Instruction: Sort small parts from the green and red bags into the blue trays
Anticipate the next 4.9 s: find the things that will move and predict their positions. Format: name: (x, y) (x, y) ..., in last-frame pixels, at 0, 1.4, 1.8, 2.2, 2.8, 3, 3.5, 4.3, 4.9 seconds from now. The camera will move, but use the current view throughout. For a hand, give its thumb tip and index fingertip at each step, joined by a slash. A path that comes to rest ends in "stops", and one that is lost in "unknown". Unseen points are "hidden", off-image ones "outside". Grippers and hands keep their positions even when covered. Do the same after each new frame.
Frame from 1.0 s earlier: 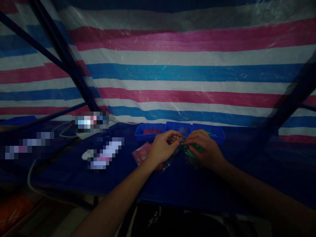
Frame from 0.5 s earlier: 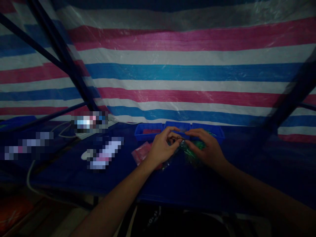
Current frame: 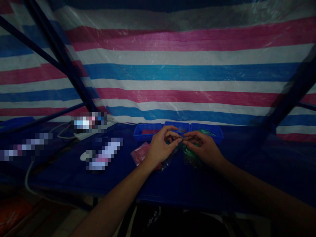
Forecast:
small clear gray plastic bag: (181, 138) (183, 129) (181, 130) hidden hidden hidden hidden hidden hidden
small clear gray plastic bag: hidden hidden (175, 145) (180, 135) (181, 138) (174, 134) (169, 132) stops
left hand: (181, 140)/(178, 130) (180, 154)/(182, 147) (176, 146)/(181, 143) (176, 139)/(182, 131) (178, 138)/(180, 128) (176, 136)/(176, 127) (171, 131)/(173, 125) (169, 128)/(169, 122) (171, 130)/(170, 124)
right hand: (185, 143)/(184, 137) (189, 131)/(186, 127) (188, 138)/(184, 132) (190, 137)/(186, 133) (185, 141)/(184, 138) (183, 156)/(181, 152) (177, 173)/(180, 170) (181, 170)/(179, 170) (182, 165)/(178, 167)

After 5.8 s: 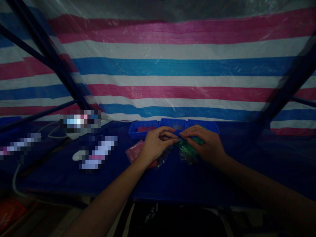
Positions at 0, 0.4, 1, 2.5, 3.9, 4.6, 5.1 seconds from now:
small clear gray plastic bag: (179, 138) (180, 139) (178, 138) (181, 133) (177, 127) (177, 127) hidden
small green plastic bag: hidden hidden hidden hidden hidden (181, 142) (178, 135)
left hand: (178, 140)/(176, 132) (178, 141)/(177, 132) (178, 142)/(178, 133) (178, 137)/(181, 135) (172, 142)/(171, 138) (171, 140)/(173, 134) (177, 139)/(176, 139)
right hand: (187, 139)/(182, 137) (186, 140)/(182, 138) (185, 141)/(180, 140) (184, 138)/(184, 131) (184, 135)/(178, 128) (182, 142)/(175, 142) (182, 141)/(183, 132)

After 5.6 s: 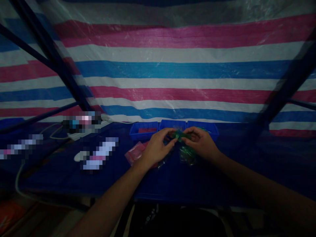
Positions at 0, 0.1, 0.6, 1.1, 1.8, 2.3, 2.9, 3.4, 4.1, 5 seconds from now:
small green plastic bag: (179, 136) (182, 133) (177, 135) (178, 135) (177, 136) (196, 128) (196, 131) hidden hidden hidden
small green plastic bag: hidden hidden hidden hidden hidden hidden (187, 149) (185, 143) (178, 136) (176, 136)
left hand: (177, 140)/(178, 131) (176, 138)/(176, 126) (175, 135)/(176, 133) (180, 143)/(180, 135) (178, 141)/(177, 132) (173, 136)/(173, 125) (171, 136)/(173, 127) (178, 141)/(179, 133) (177, 140)/(178, 136) (176, 141)/(171, 120)
right hand: (183, 140)/(184, 135) (186, 136)/(186, 133) (181, 142)/(181, 137) (182, 139)/(183, 134) (181, 142)/(182, 138) (195, 129)/(192, 124) (185, 156)/(184, 147) (185, 137)/(183, 137) (182, 140)/(184, 135) (180, 141)/(179, 132)

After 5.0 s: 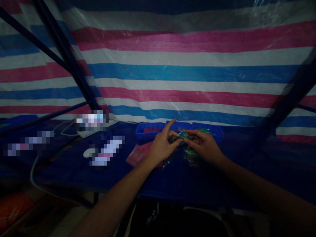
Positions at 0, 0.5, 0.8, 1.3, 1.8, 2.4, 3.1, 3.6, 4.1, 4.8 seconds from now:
left hand: (182, 140)/(177, 120) (181, 136)/(185, 134) (181, 138)/(182, 136) (183, 141)/(184, 136) (180, 137)/(179, 129) (177, 141)/(183, 138) (182, 141)/(185, 136) (182, 138)/(185, 137) (184, 143)/(186, 139) (179, 138)/(178, 130)
right hand: (186, 141)/(184, 132) (189, 141)/(189, 138) (191, 138)/(187, 138) (189, 139)/(186, 136) (187, 140)/(188, 133) (193, 137)/(189, 137) (186, 141)/(185, 133) (192, 138)/(189, 138) (189, 139)/(184, 140) (188, 140)/(183, 137)

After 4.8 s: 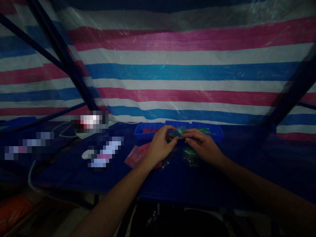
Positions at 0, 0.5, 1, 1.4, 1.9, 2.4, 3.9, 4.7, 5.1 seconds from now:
small green plastic bag: (179, 133) (209, 107) (201, 130) (201, 130) hidden hidden hidden hidden hidden
small clear gray plastic bag: hidden hidden hidden (175, 150) (181, 137) (181, 141) (182, 140) (185, 140) (182, 140)
left hand: (178, 138)/(177, 130) (178, 138)/(175, 122) (178, 136)/(175, 122) (174, 136)/(179, 124) (181, 141)/(183, 132) (181, 142)/(182, 142) (182, 144)/(184, 145) (185, 141)/(186, 145) (184, 142)/(186, 142)
right hand: (187, 140)/(182, 137) (200, 127)/(206, 110) (198, 133)/(199, 129) (181, 159)/(174, 156) (187, 141)/(183, 139) (185, 144)/(185, 131) (185, 142)/(187, 135) (188, 139)/(189, 137) (187, 145)/(182, 141)

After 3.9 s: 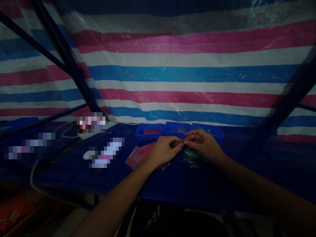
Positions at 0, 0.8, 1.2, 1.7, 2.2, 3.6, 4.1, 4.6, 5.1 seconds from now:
small clear gray plastic bag: (183, 141) (185, 142) (182, 141) (183, 142) (183, 139) (186, 137) (182, 131) stops
left hand: (183, 145)/(185, 147) (186, 142)/(187, 146) (185, 143)/(187, 143) (184, 143)/(181, 133) (183, 143)/(182, 132) (186, 142)/(189, 135) (178, 137)/(180, 135) (178, 140)/(183, 139) (182, 152)/(182, 144)
right hand: (186, 143)/(187, 136) (188, 141)/(190, 138) (188, 146)/(182, 142) (187, 144)/(186, 138) (187, 142)/(188, 136) (190, 141)/(187, 136) (190, 141)/(185, 134) (188, 143)/(183, 133) (188, 140)/(188, 122)

